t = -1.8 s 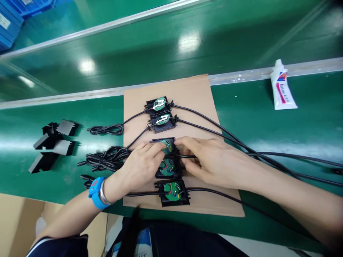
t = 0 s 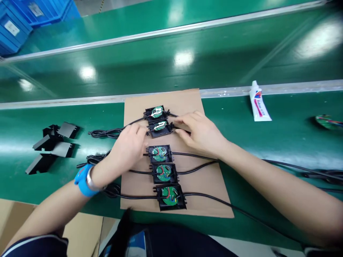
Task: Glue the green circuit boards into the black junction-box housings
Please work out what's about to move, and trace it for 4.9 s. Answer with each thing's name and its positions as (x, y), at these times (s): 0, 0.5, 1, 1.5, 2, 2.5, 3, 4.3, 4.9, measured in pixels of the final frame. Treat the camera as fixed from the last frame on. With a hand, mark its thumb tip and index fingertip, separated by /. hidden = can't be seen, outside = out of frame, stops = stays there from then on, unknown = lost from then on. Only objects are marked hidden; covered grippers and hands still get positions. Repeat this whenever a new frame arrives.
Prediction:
black housing with wired green board: (160, 128) (163, 130) (163, 135) (165, 137) (164, 138) (165, 134) (167, 138) (162, 138) (154, 145)
left hand: (183, 141)/(185, 131) (181, 134)/(181, 139) (183, 133)/(183, 136) (184, 138)/(185, 139) (180, 139)/(183, 143) (193, 142)/(195, 140) (195, 144)/(201, 143) (198, 146)/(201, 141) (183, 138)/(184, 139)
right hand: (213, 129)/(209, 124) (220, 130)/(206, 128) (205, 129)/(203, 133) (206, 136)/(201, 138) (205, 142)/(201, 143) (208, 142)/(202, 142) (215, 141)/(215, 145) (211, 135)/(210, 142) (196, 144)/(194, 142)

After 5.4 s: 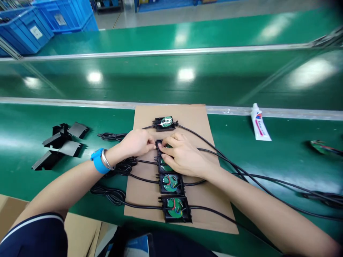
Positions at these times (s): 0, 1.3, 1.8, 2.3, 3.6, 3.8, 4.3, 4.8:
black housing with wired green board: (165, 124) (163, 125) (165, 124) (165, 124) (164, 125) (167, 124) (169, 127) (171, 128)
black housing with wired green board: (163, 146) (169, 142) stops
left hand: (190, 139)/(190, 141) (192, 119)/(187, 124) (187, 123)/(187, 127) (190, 123)/(187, 132) (191, 130)/(195, 128) (195, 132)/(198, 134) stops
right hand: (200, 149)/(197, 148) (207, 122)/(203, 125) (207, 125)/(200, 125) (207, 130)/(200, 131) (206, 130)/(201, 133) (208, 130)/(202, 134) (217, 129)/(212, 128) (214, 124)/(211, 128)

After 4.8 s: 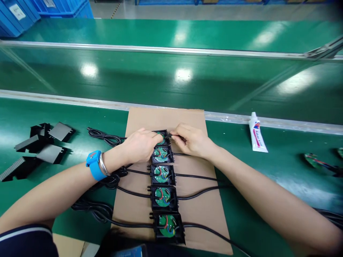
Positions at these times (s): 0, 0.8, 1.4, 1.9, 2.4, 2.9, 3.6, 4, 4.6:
black housing with wired green board: (162, 137) (171, 133) (171, 133) (151, 142) (147, 143) (148, 154) (148, 154) (143, 128) (140, 112)
black housing with wired green board: (161, 154) (161, 154) (161, 154) (161, 154) (161, 154) (161, 154) (161, 154) (152, 135) (143, 116)
black housing with wired green board: (162, 174) (162, 174) (162, 174) (162, 174) (162, 174) (162, 174) (162, 174) (151, 131) (144, 113)
bunch of housings with wired green boards: (166, 211) (166, 211) (166, 211) (166, 211) (166, 211) (166, 211) (154, 198) (156, 167) (146, 133)
left hand: (189, 141)/(195, 141) (192, 141)/(198, 139) (195, 140)/(200, 137) (181, 136)/(181, 136) (181, 137)/(182, 138) (185, 169)/(188, 162) (143, 192)/(153, 167) (133, 173)/(142, 148) (143, 137)/(144, 124)
right hand: (209, 133)/(206, 136) (208, 135)/(205, 137) (208, 135)/(207, 138) (197, 140)/(196, 137) (187, 145)/(189, 142) (196, 172)/(192, 162) (226, 213)/(224, 184) (240, 177)/(239, 168) (264, 162)/(257, 155)

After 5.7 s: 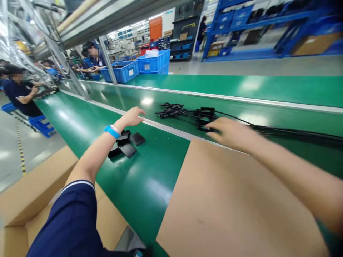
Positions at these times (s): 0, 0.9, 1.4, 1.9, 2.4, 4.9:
black plastic housing shell: (138, 139) (141, 144) (143, 144) (142, 151) (165, 143) hidden
black plastic housing shell: (129, 150) (129, 150) (132, 157) (126, 149) (139, 143) hidden
black plastic housing shell: (125, 134) (125, 134) (125, 134) (123, 144) (139, 139) hidden
black plastic housing shell: (123, 141) (112, 145) (107, 154) (102, 151) (102, 147) hidden
black plastic housing shell: (114, 153) (114, 153) (114, 153) (108, 156) (107, 151) hidden
left hand: (179, 117)/(182, 112) (147, 135)/(151, 136) (150, 142)/(150, 140) (147, 145)/(149, 145) (143, 144)/(146, 142) unknown

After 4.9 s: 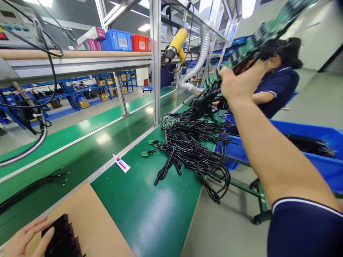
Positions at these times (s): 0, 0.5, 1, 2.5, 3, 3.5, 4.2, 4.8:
bunch of round green boards with cables: (241, 57) (87, 230) outside hidden hidden hidden outside outside
right hand: (259, 66)/(268, 64) (173, 196)/(175, 166) (200, 159)/(199, 153) outside (122, 195)/(136, 174) (162, 195)/(165, 187) (106, 237)/(108, 218) (119, 217)/(116, 219)

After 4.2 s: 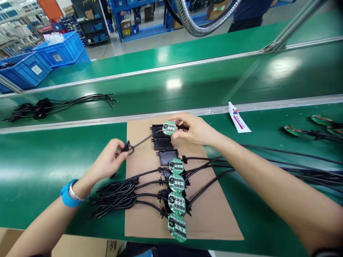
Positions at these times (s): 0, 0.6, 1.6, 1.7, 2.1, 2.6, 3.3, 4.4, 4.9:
round green circuit board with cables: (169, 128) (161, 129) (166, 127) stops
round green circuit board with cables: (176, 166) (176, 166) (182, 164) (183, 165) (179, 153) (169, 141) stops
round green circuit board with cables: (176, 183) (176, 183) (176, 183) (176, 183) (176, 183) (176, 183) (176, 183) (179, 157) (174, 154)
left hand: (164, 149)/(161, 146) (155, 130)/(154, 127) (183, 171)/(181, 167) (184, 175)/(183, 172) (175, 155)/(173, 158) (170, 142)/(170, 144) (184, 159)/(183, 155) (190, 157)/(186, 158) (188, 157)/(187, 154)
right hand: (207, 134)/(206, 122) (207, 127)/(203, 127) (212, 159)/(215, 156) (214, 168)/(218, 164) (213, 157)/(212, 145) (212, 137)/(213, 139) (215, 159)/(215, 155) (228, 149)/(226, 153) (227, 152)/(224, 155)

